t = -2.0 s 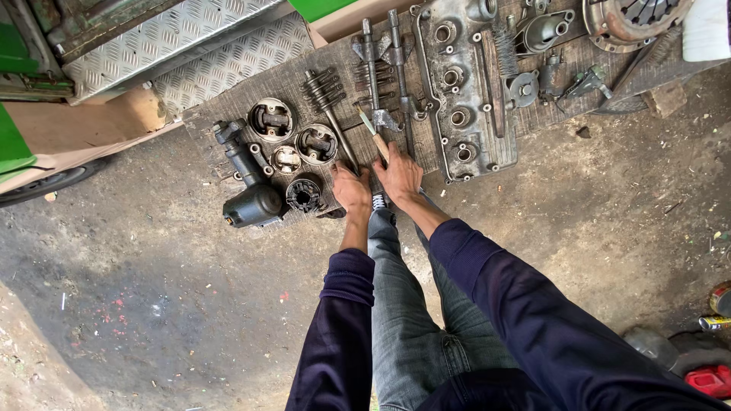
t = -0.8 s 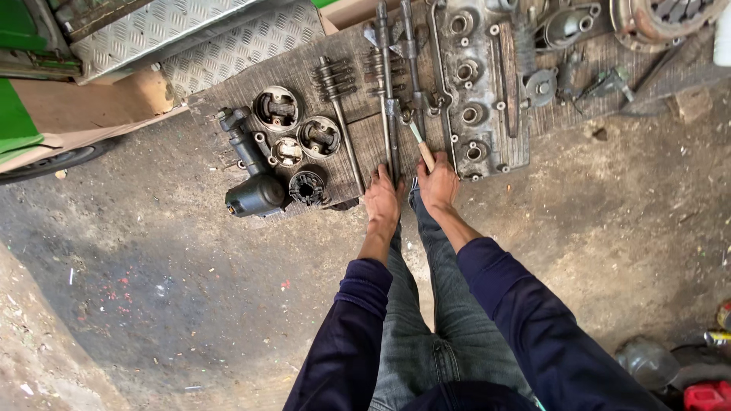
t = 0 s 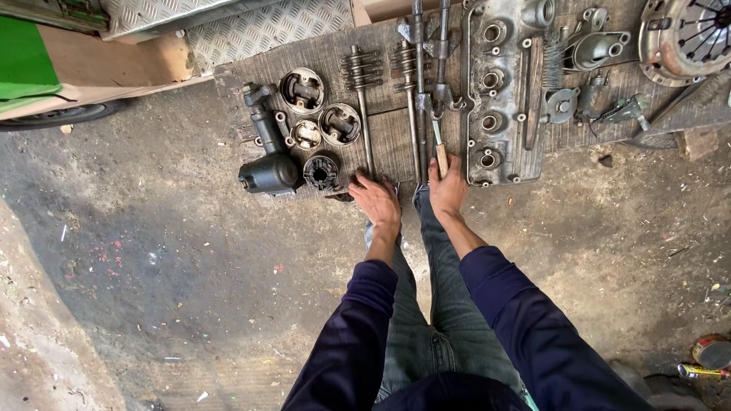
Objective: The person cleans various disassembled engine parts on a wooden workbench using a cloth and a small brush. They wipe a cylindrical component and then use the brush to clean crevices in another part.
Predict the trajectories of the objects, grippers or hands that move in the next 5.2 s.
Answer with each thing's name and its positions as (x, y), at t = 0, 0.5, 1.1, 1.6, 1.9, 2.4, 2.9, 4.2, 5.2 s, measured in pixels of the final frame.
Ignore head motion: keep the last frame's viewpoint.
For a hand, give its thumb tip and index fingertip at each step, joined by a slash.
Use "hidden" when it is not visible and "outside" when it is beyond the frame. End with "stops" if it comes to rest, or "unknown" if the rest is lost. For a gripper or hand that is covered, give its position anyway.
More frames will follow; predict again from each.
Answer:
small wooden-handled brush: (440, 150) (425, 166) (424, 152) (428, 122) (441, 134) (450, 138) (450, 138) hidden (477, 126)
round grey metal end cap: (560, 105) (560, 105) (560, 105) (560, 105) (560, 105) (560, 105) (560, 105) (435, 118) (405, 134)
left hand: (382, 182)/(358, 175) (358, 177)/(350, 169) (375, 185)/(351, 176) (390, 205)/(371, 188) (422, 181)/(413, 162) (533, 124)/(537, 92) (528, 87)/(529, 66) (414, 112)/(445, 110) (376, 128)/(421, 121)
right hand: (432, 163)/(445, 160) (424, 175)/(432, 173) (421, 168)/(432, 167) (414, 148)/(422, 156) (445, 155)/(461, 137) (558, 140)/(580, 118) (558, 129)/(573, 108) (477, 141)/(492, 120) (472, 141)/(484, 136)

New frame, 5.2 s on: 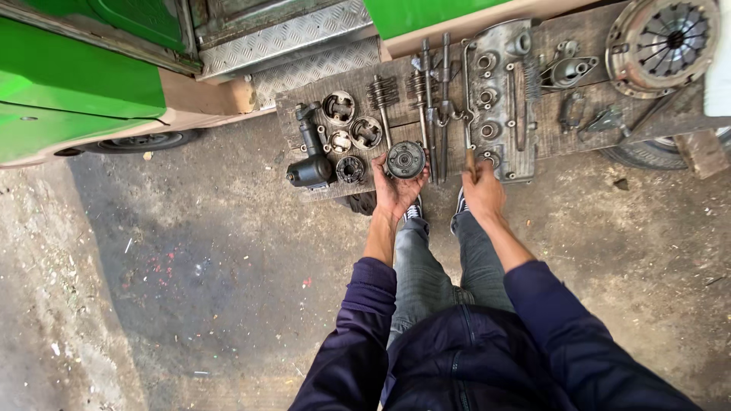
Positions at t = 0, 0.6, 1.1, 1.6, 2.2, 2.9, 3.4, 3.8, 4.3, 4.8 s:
small wooden-handled brush: (471, 160) (513, 206) (556, 193) (545, 206) (557, 190) (571, 170) (461, 173) (457, 164) (442, 159) (441, 164)
round grey metal end cap: (405, 160) (469, 146) (469, 144) (474, 160) (484, 156) (434, 165) (412, 181) (407, 166) (404, 164) (390, 184)
left hand: (381, 153)/(418, 149) (434, 132)/(469, 125) (417, 132)/(472, 116) (418, 140)/(472, 126) (464, 144)/(471, 124) (453, 163)/(411, 134) (424, 199)/(397, 169) (416, 187)/(396, 156) (413, 187)/(393, 151) (393, 241)/(376, 223)
right hand: (467, 173)/(478, 170) (514, 225)/(517, 197) (547, 205)/(558, 184) (536, 222)/(547, 205) (552, 201)/(553, 189) (577, 171)/(572, 171) (460, 190)/(456, 187) (450, 180)/(455, 176) (432, 178)/(450, 162) (395, 234)/(391, 222)

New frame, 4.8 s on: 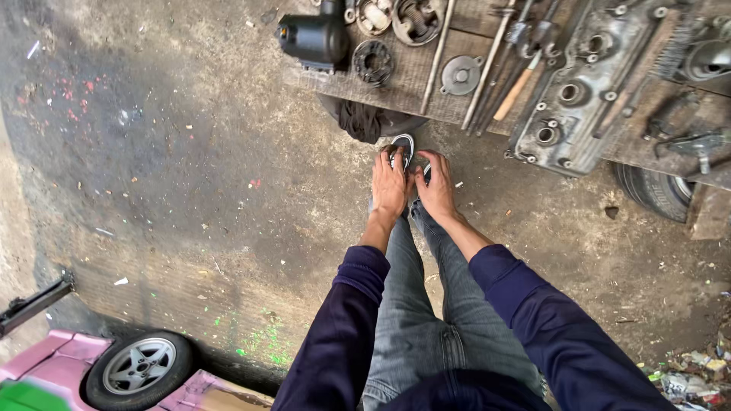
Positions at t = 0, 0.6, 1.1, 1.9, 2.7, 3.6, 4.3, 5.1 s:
round grey metal end cap: (461, 75) (461, 75) (461, 75) (461, 75) (494, 126) (584, 101) (642, 64) (658, 48)
dark cloth rag: (362, 120) (362, 120) (366, 124) (433, 180) (529, 224) (646, 250) outside outside
left hand: (410, 177)/(398, 148) (367, 203)/(355, 185) (360, 200)/(349, 185) (447, 128)/(441, 82) (474, 100)/(494, 104) (564, 70)/(556, 87) (614, 28)/(629, 4) (637, 3)/outside
right hand: (419, 169)/(422, 153) (385, 141)/(394, 131) (391, 122)/(398, 123) (440, 165)/(425, 156) (509, 208)/(504, 180) (564, 176)/(566, 184) outside (657, 134)/(669, 141)

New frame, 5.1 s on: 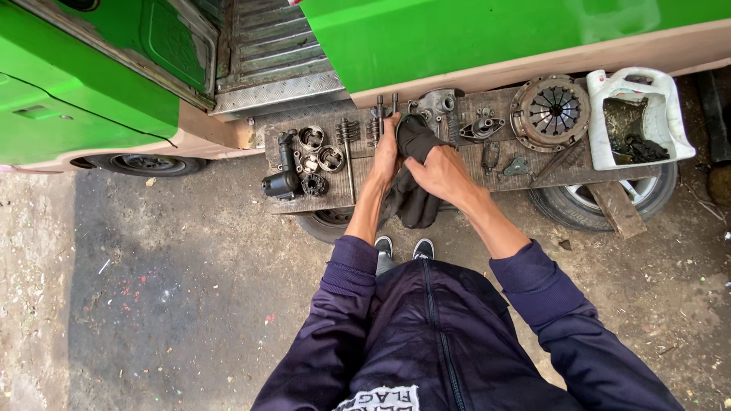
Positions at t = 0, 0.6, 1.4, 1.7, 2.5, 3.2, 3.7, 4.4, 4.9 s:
round grey metal end cap: (410, 130) (416, 120) (414, 122) (406, 123) (403, 121) (411, 125) (400, 117) (397, 121) (390, 111)
dark cloth rag: (419, 169) (421, 159) (413, 161) (409, 165) (409, 162) (414, 167) (421, 163) (422, 139) (414, 134)
left hand: (386, 116)/(399, 110) (391, 111)/(406, 103) (387, 112)/(404, 104) (376, 114)/(392, 106) (375, 114)/(392, 105) (383, 116)/(396, 106) (370, 106)/(399, 98) (372, 116)/(385, 105) (368, 109)/(385, 98)
right hand: (409, 160)/(426, 164) (421, 142)/(437, 152) (408, 156)/(429, 163) (409, 157)/(427, 161) (410, 163)/(431, 168) (413, 140)/(412, 132) (428, 139)/(426, 119) (406, 136)/(418, 135) (385, 140)/(393, 125)

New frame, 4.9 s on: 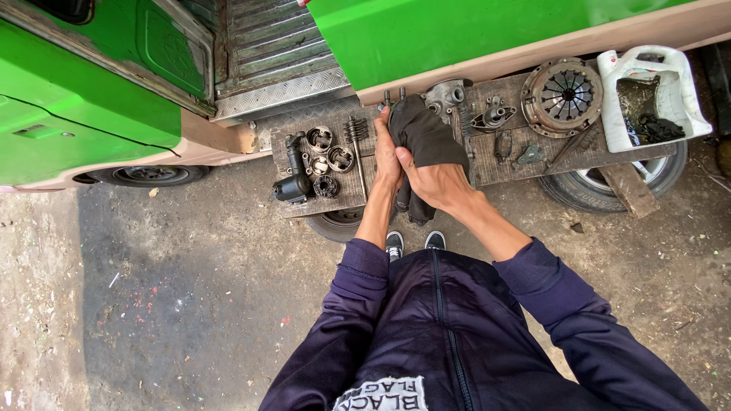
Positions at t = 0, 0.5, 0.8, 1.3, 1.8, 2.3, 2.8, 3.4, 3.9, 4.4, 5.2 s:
round grey metal end cap: (397, 119) (399, 123) (398, 120) (395, 119) (388, 122) (389, 122) (393, 117) (386, 127) (393, 122) (399, 127) (388, 134)
dark cloth rag: (429, 142) (432, 139) (428, 154) (431, 146) (423, 161) (414, 150) (420, 146) (421, 158) (428, 144) (424, 146) (424, 158)
left hand: (375, 119)/(389, 106) (379, 123)/(391, 111) (366, 118)/(380, 105) (371, 114)/(382, 102) (355, 116)/(380, 105) (363, 125)/(376, 111) (371, 118)/(383, 105) (355, 124)/(374, 111) (369, 117)/(385, 105) (375, 124)/(384, 111) (361, 136)/(373, 122)
right hand: (401, 150)/(406, 133) (410, 147)/(421, 140) (435, 135)/(433, 116) (404, 149)/(414, 137) (442, 138)/(429, 125) (398, 166)/(400, 149) (391, 157)/(402, 137) (435, 138)/(425, 132) (407, 138)/(424, 173) (399, 148)/(414, 160) (395, 161)/(422, 190)

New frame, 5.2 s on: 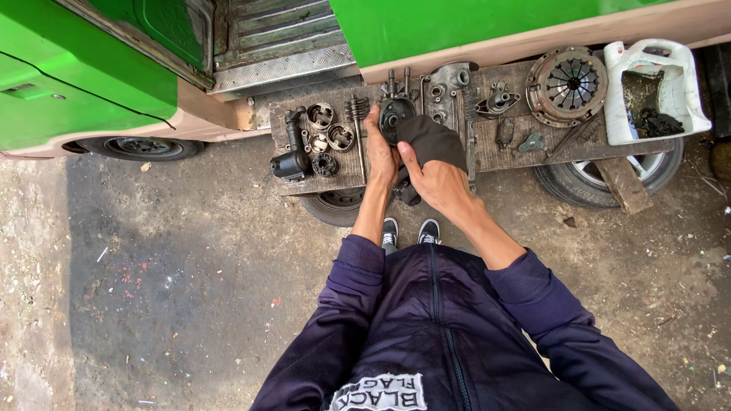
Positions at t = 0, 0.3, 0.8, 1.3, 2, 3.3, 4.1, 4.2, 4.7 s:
round grey metal end cap: (395, 119) (392, 128) (400, 129) (393, 127) (399, 116) (399, 132) (386, 123) (382, 130) (381, 140)
dark cloth rag: (432, 144) (429, 164) (430, 151) (432, 142) (419, 167) (443, 127) (412, 147) stops
left hand: (367, 119)/(380, 105) (367, 114)/(398, 110) (370, 125)/(388, 113) (368, 123)/(385, 112) (392, 114)/(393, 101) (419, 152)/(366, 105) (360, 120)/(374, 110) (363, 122)/(383, 118) (365, 127)/(378, 115)
right hand: (403, 146)/(427, 177) (444, 131)/(429, 128) (406, 153)/(409, 141) (408, 151)/(413, 146) (440, 127)/(416, 136) (506, 100)/(469, 83) (400, 160)/(400, 137) (395, 149)/(400, 132) (389, 149)/(393, 133)

